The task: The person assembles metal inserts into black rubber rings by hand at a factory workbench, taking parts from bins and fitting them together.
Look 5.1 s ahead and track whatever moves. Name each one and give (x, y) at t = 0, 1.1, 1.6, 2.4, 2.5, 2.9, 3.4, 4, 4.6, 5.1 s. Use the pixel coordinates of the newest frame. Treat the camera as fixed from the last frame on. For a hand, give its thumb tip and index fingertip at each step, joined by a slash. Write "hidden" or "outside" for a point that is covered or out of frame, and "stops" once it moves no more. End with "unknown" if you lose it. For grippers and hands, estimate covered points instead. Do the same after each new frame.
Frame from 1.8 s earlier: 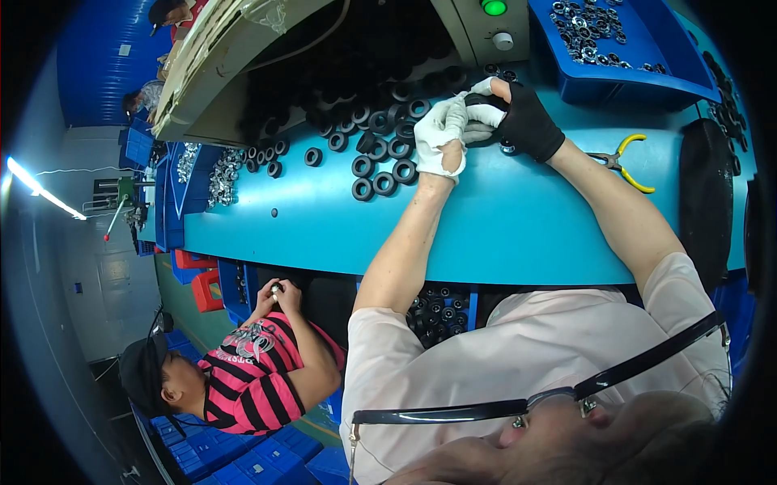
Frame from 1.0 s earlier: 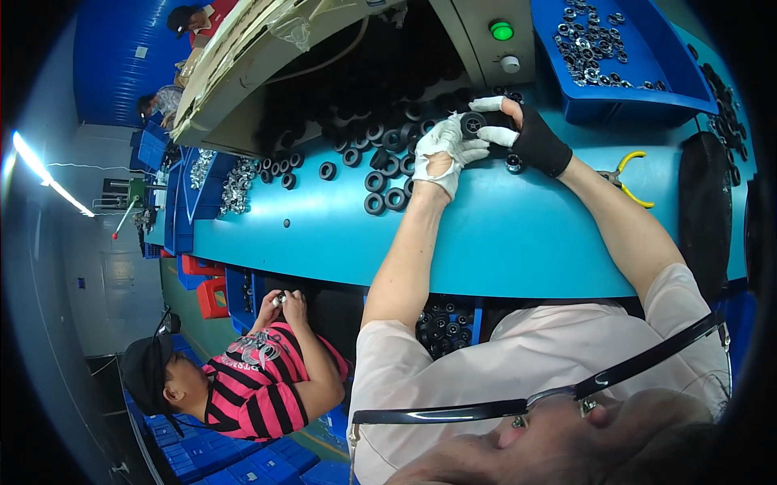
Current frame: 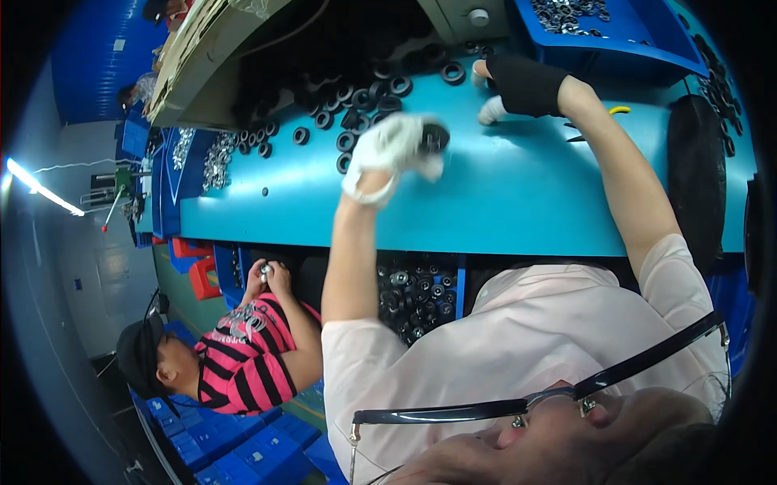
chrome metal insert: hidden (456, 82) (451, 94) (454, 80) (455, 77) (468, 59) (466, 61) (453, 67) (458, 60) (460, 63)
left hand: (420, 133)/(430, 130) (356, 4)/(356, 4) outside outside (380, 11)/(371, 4) (427, 67)/(421, 52) (440, 72)/(433, 53) (433, 64)/(441, 58) (414, 63)/(443, 61) (445, 76)/(422, 46)
right hand: (484, 118)/(483, 87) (457, 95)/(449, 81) (452, 118)/(446, 99) (448, 96)/(441, 81) (451, 90)/(442, 74) (463, 69)/(458, 46) (461, 75)/(459, 53) (458, 81)/(451, 60) (463, 76)/(460, 52) (461, 79)/(459, 55)

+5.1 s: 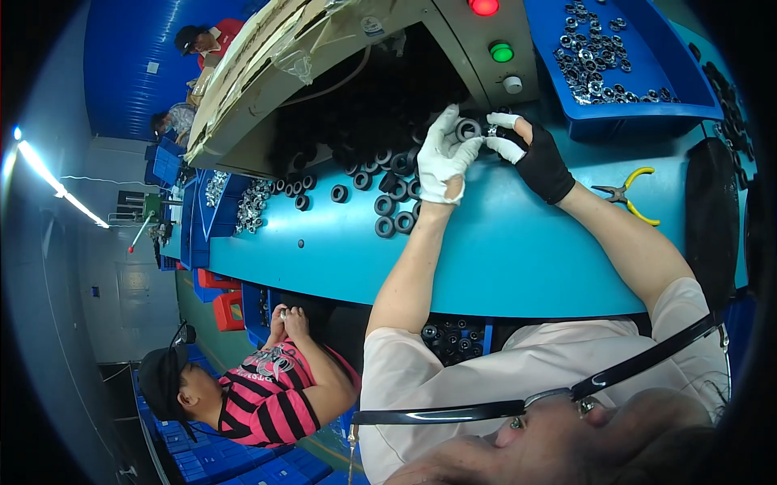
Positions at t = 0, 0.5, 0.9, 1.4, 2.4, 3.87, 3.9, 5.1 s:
black rubber ring: (467, 130) (473, 131) (474, 129) (478, 134) (497, 146) hidden hidden (488, 145)
chrome metal insert: (493, 131) (493, 131) (492, 130) (486, 135) (498, 149) hidden hidden (488, 145)
left hand: (478, 141)/(456, 110) (485, 146)/(455, 108) (482, 146)/(459, 108) (484, 154)/(464, 110) (505, 156)/(489, 122) (472, 142)/(482, 146) (472, 142)/(482, 146) (474, 134)/(481, 136)
right hand: (494, 145)/(491, 121) (494, 145)/(492, 121) (494, 145)/(492, 122) (492, 149)/(485, 124) (500, 156)/(497, 137) (488, 152)/(480, 142) (488, 151)/(481, 142) (490, 157)/(484, 135)

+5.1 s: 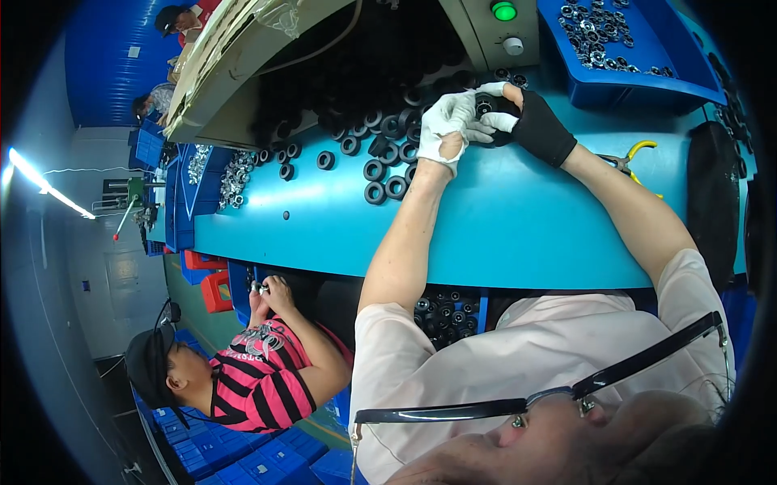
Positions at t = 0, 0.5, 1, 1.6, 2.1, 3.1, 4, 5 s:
left hand: (470, 95)/(477, 99) (482, 103)/(476, 105) (483, 104)/(474, 101) (487, 106)/(478, 107) (466, 93)/(483, 111) (476, 94)/(478, 85) (476, 95)/(488, 89) (472, 97)/(470, 85)
right hand: (487, 120)/(480, 97) (489, 122)/(483, 98) (491, 123)/(484, 94) (485, 123)/(482, 106) (486, 112)/(473, 91) (486, 122)/(478, 98) (491, 109)/(473, 89) (480, 125)/(467, 85)

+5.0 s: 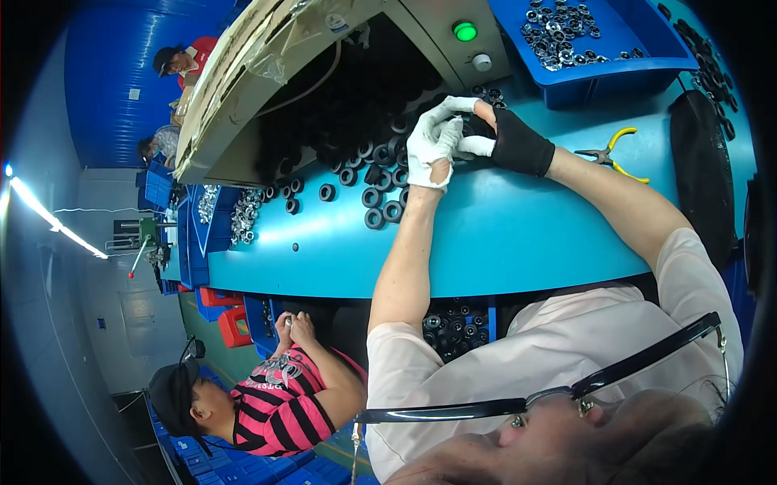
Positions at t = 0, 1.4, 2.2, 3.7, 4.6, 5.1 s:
left hand: (453, 120)/(451, 108) (437, 310)/(445, 298) (356, 52)/(352, 40) (444, 121)/(456, 111) (440, 122)/(444, 112) (427, 119)/(451, 112)
right hand: (462, 145)/(446, 109) (500, 106)/(490, 93) (497, 125)/(474, 112) (473, 134)/(464, 104) stops

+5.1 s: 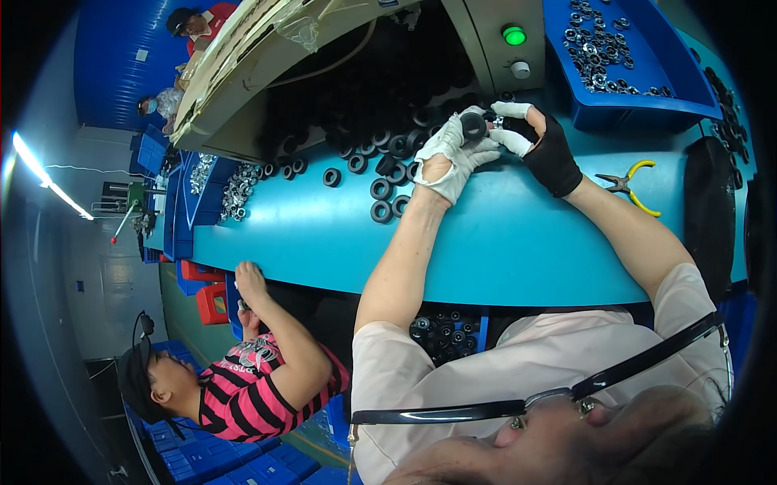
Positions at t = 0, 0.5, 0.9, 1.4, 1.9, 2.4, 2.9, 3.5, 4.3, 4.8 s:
black rubber ring: (474, 126) (474, 127) (475, 127) (483, 134) (490, 141) (486, 138) (485, 139) (479, 136) (466, 143) (466, 136)
chrome metal insert: (498, 122) (494, 122) (485, 131) hidden hidden hidden hidden (478, 135) (468, 140) (468, 134)
yellow-handled pliers: (623, 184) (623, 184) (623, 184) (623, 184) (623, 184) (623, 184) (623, 184) (619, 186) (589, 285) (555, 180)
left hand: (451, 115)/(475, 112) (451, 115)/(474, 113) (461, 119)/(477, 114) (487, 134)/(485, 123) (498, 144)/(489, 133) (491, 142)/(483, 134) (493, 141)/(486, 125) (460, 116)/(485, 123) (457, 117)/(476, 117) (434, 110)/(476, 109)
right hand: (500, 137)/(497, 109) (497, 138)/(495, 111) (487, 143)/(483, 115) (490, 150)/(484, 114) (489, 156)/(498, 136) (490, 158)/(493, 140) (493, 158)/(498, 137) (620, 199)/(623, 164) (595, 308)/(586, 261) (553, 196)/(552, 169)

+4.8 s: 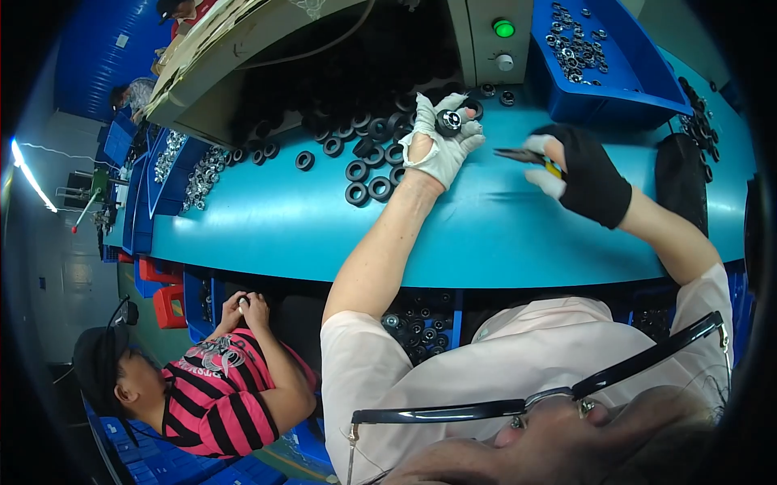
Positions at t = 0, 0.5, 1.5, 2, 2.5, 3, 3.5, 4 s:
black rubber ring: (448, 122) (454, 122) (442, 138) (439, 142) (443, 128) (456, 115) (449, 109) (477, 124)
chrome metal insert: (450, 120) (455, 121) hidden hidden (446, 128) (448, 118) (449, 109) (477, 126)
yellow-handled pliers: (539, 159) (492, 118) (469, 138) (460, 147) (457, 125) (466, 114) (561, 164) (580, 156)
left hand: (419, 95)/(459, 97) (423, 94)/(466, 96) (404, 91)/(471, 100) (394, 95)/(455, 92) (407, 89)/(460, 90) (433, 95)/(462, 104) (427, 92)/(455, 103) (468, 113)/(478, 107)
right hand: (535, 177)/(534, 151) (501, 131)/(504, 115) (485, 148)/(486, 138) (488, 148)/(478, 136) (481, 120)/(478, 119) (492, 112)/(490, 102) (563, 175)/(560, 144) (494, 158)/(502, 134)

